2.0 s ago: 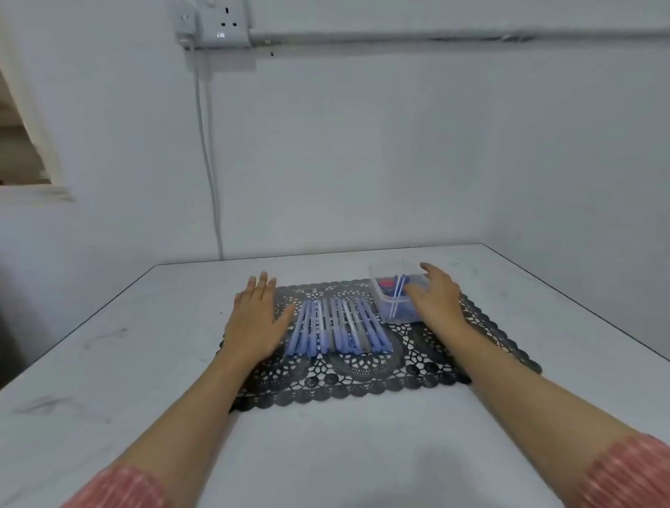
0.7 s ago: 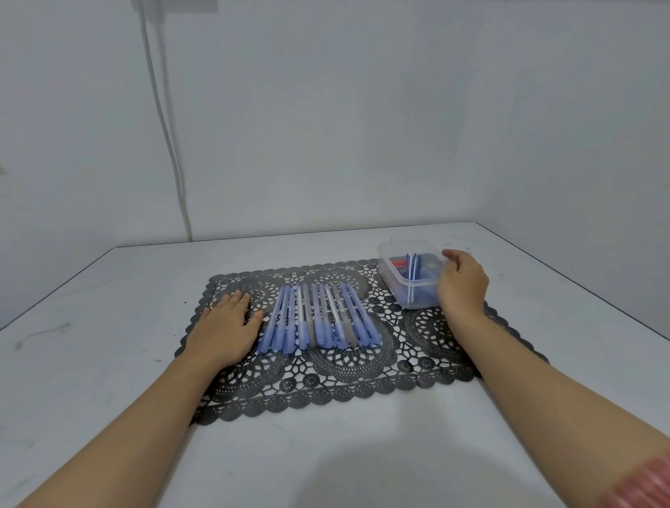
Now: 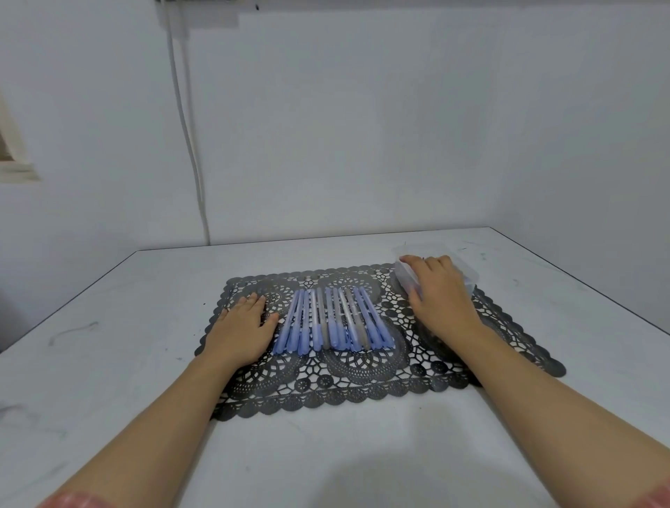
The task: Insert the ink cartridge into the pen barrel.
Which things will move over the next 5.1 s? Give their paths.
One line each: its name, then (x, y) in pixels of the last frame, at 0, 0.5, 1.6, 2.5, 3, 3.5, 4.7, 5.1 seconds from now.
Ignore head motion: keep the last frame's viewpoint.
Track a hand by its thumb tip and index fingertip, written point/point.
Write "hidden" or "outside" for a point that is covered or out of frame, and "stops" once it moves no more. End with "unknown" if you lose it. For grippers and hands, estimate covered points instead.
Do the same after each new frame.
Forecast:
clear-barreled pen with blue cap: (378, 317) (378, 317) hidden (352, 309) (354, 306) (360, 302) (324, 291) (317, 287)
translucent blue pen: (370, 317) (370, 317) hidden (335, 306) (341, 308) stops
row of blue and grey pens: (322, 320) (322, 320) (307, 311) (302, 307) (309, 312) stops
small blue pen end cap: hidden hidden hidden hidden hidden hidden (354, 259) (349, 272)
left hand: (276, 311)/(262, 290) (276, 309)/(263, 290) (319, 339)/(318, 295) (288, 295)/(288, 270) (261, 306)/(260, 289) (262, 305)/(261, 288) (322, 299)/(322, 290) (302, 290)/(305, 284)
right hand: (412, 280)/(404, 252) (418, 280)/(415, 256) (320, 342)/(318, 294) (330, 275)/(334, 258) (351, 298)/(353, 291) (363, 314)/(368, 317) (337, 278)/(338, 257) (343, 274)/(334, 265)

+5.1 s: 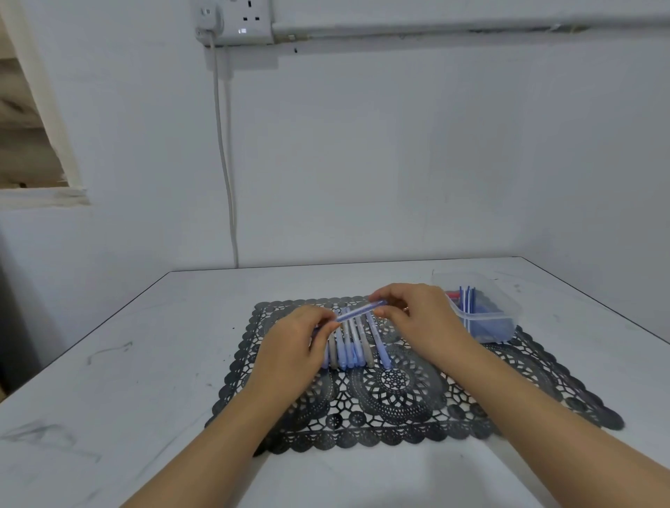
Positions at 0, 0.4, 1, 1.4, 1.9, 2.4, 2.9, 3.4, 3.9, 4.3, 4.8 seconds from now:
clear-barreled pen with blue cap: (348, 316) (347, 322) (344, 319) (345, 323) (344, 324) (343, 325) (340, 326) (333, 323) (333, 325) (331, 324) (334, 329)
small blue pen end cap: (382, 303) (378, 310) (372, 307) (375, 310) (375, 313) (374, 314) (372, 316) (366, 313) (367, 318) (371, 312) (378, 321)
left hand: (335, 320)/(337, 314) (348, 322)/(347, 322) (342, 318)/(346, 322) (345, 322)/(350, 326) (344, 324)/(348, 323) (345, 324)/(346, 323) (343, 324)/(342, 320) (336, 323)/(335, 320) (334, 324)/(333, 330) (334, 324)/(333, 322) (335, 327)/(337, 329)
right hand: (376, 305)/(366, 295) (396, 326)/(374, 304) (378, 307)/(368, 295) (382, 304)/(372, 297) (377, 309)/(365, 303) (380, 310)/(366, 304) (381, 316)/(364, 307) (369, 317)/(358, 306) (368, 322)/(361, 311) (376, 315)/(366, 304) (381, 320)/(367, 314)

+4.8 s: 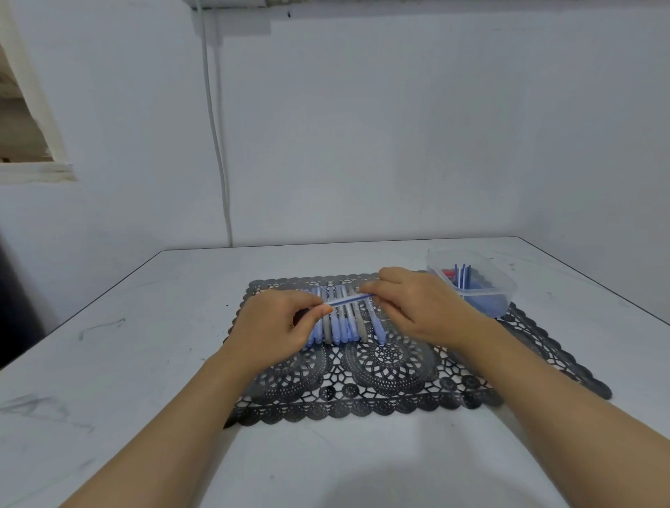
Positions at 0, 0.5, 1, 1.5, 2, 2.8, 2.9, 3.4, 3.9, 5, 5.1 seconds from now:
clear-barreled pen with blue cap: (328, 304) (328, 303) (319, 290) (319, 291) (319, 293) (321, 296) (321, 295) (325, 299) (320, 298) stops
blue ink cartridge: hidden hidden (349, 279) (350, 281) (351, 281) (350, 287) (348, 286) (351, 293) (403, 284) (423, 324) (423, 324)
small blue pen end cap: (372, 295) (368, 296) hidden hidden hidden (395, 322) stops
left hand: (328, 301)/(331, 305) (328, 301)/(331, 302) (316, 291)/(321, 292) (317, 293)/(320, 293) (317, 293)/(321, 292) (320, 293)/(321, 290) (320, 293)/(321, 291) (327, 298)/(325, 299) (323, 296)/(320, 293) stops
right hand: (375, 294)/(361, 290) (379, 295)/(360, 295) (402, 269)/(391, 273) (387, 322)/(387, 324) (400, 312)/(380, 309) (384, 271)/(361, 256) (373, 288)/(348, 268) (395, 306)/(365, 291) (436, 286)/(415, 281) (414, 268)/(397, 275) (431, 248)/(411, 251)

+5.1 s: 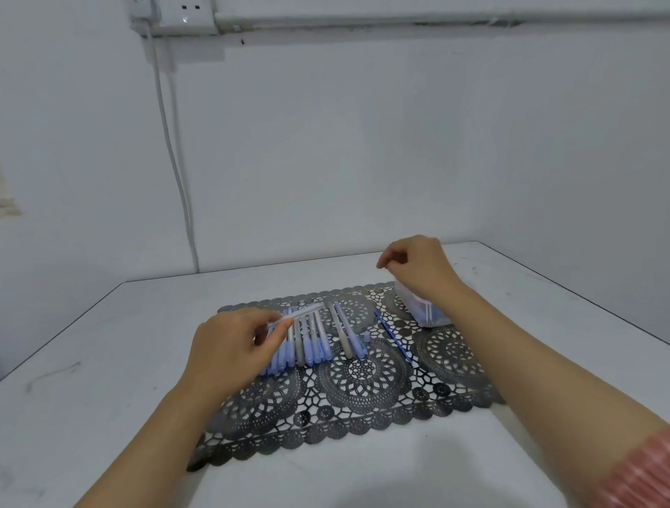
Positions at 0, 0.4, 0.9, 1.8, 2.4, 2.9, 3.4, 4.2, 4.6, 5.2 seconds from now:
clear-barreled pen with blue cap: (290, 316) (287, 313) (289, 314) (287, 316) (290, 321) (298, 326) (299, 326) (306, 331) stops
white ink cartridge: hidden hidden hidden (366, 303) (415, 295) (384, 308) (384, 307) (382, 316) (361, 311) (337, 325)
left hand: (290, 317)/(288, 320) (285, 315)/(285, 318) (288, 317)/(287, 319) (290, 317)/(285, 322) (288, 323)/(288, 324) (299, 327)/(297, 329) (301, 326)/(299, 328) (307, 331)/(307, 335) (306, 330)/(308, 329) (308, 332)/(307, 335)
right hand: (395, 261)/(376, 265) (429, 285)/(433, 281) (429, 285)/(434, 280) (383, 313)/(362, 290) (380, 324)/(336, 290) (380, 328)/(335, 302) (379, 320)/(338, 305) (355, 322)/(337, 314) (344, 314)/(361, 308) (357, 320)/(352, 313)

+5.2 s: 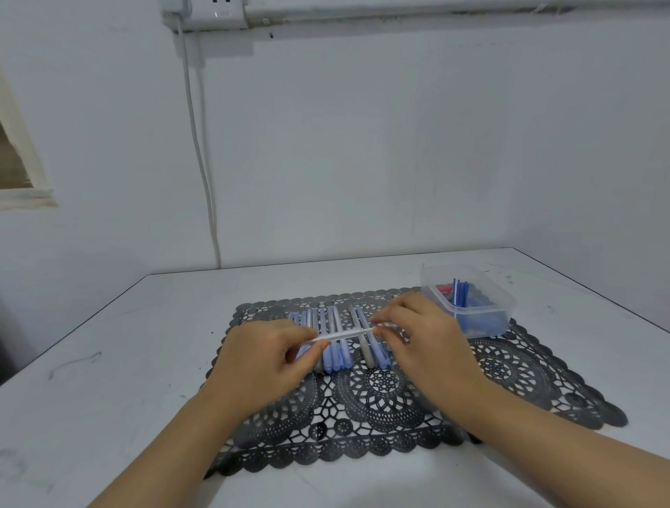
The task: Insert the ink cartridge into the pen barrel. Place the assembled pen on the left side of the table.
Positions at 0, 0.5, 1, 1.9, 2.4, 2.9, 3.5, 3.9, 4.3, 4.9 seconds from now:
white ink cartridge: (358, 332) (341, 338) (340, 336) (338, 333) (338, 331) (340, 332) hidden hidden hidden hidden
small blue pen end cap: (389, 345) (389, 345) (389, 345) (373, 317) (371, 324) (368, 325) (375, 323) stops
left hand: (327, 338)/(326, 341) (329, 341)/(328, 346) (328, 338)/(328, 337) (326, 337)/(325, 334) (326, 336)/(326, 332) (331, 339)/(332, 333) (336, 337)/(334, 333) (334, 337)/(334, 333) (334, 338)/(334, 332) (332, 337)/(326, 326)
right hand: (380, 327)/(375, 320) (379, 337)/(355, 330) (393, 331)/(379, 319) (375, 314)/(362, 304) (370, 324)/(363, 309) (369, 325)/(359, 313) (374, 313)/(372, 337) (377, 307)/(376, 336) (371, 315)/(368, 325) (373, 306)/(383, 341)

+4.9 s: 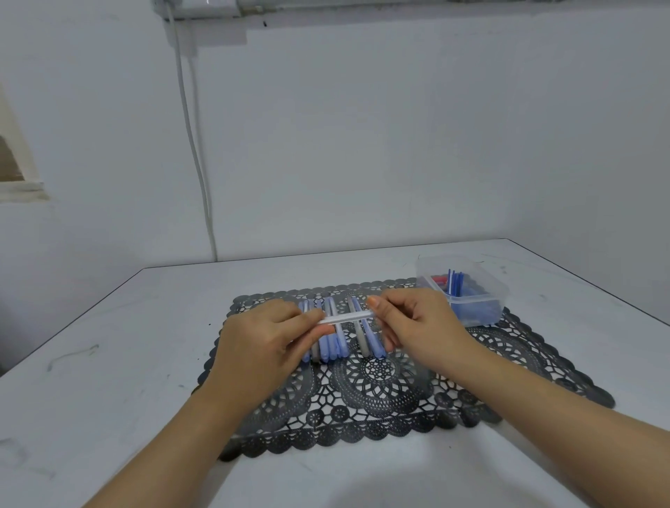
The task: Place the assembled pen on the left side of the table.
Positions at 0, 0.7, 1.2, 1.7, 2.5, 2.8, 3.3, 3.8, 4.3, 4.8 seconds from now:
clear-barreled pen with blue cap: (331, 319) (235, 330) (204, 345) (211, 340) (213, 327) (195, 356) stops
translucent blue pen: (368, 329) (368, 329) (368, 329) (371, 327) (370, 299) (336, 301) (308, 296) (326, 333) stops
small blue pen end cap: (373, 312) (249, 290) (215, 319) (224, 316) (218, 318) stops
left hand: (329, 325)/(323, 315) (252, 316)/(247, 324) (223, 337)/(202, 349) (227, 337)/(214, 345) (218, 315)/(214, 325) (314, 302)/(318, 299) (310, 296)/(322, 297) (345, 325)/(337, 317) (343, 330)/(332, 350) (336, 328)/(326, 352)
right hand: (368, 295)/(379, 329) (371, 326)/(365, 311) (371, 335)/(364, 340) (374, 347)/(374, 348) (375, 321)/(365, 319) (350, 334)/(343, 325) (362, 313)/(349, 291) (360, 321)/(353, 308) (369, 323)/(359, 317) (376, 323)/(353, 316)

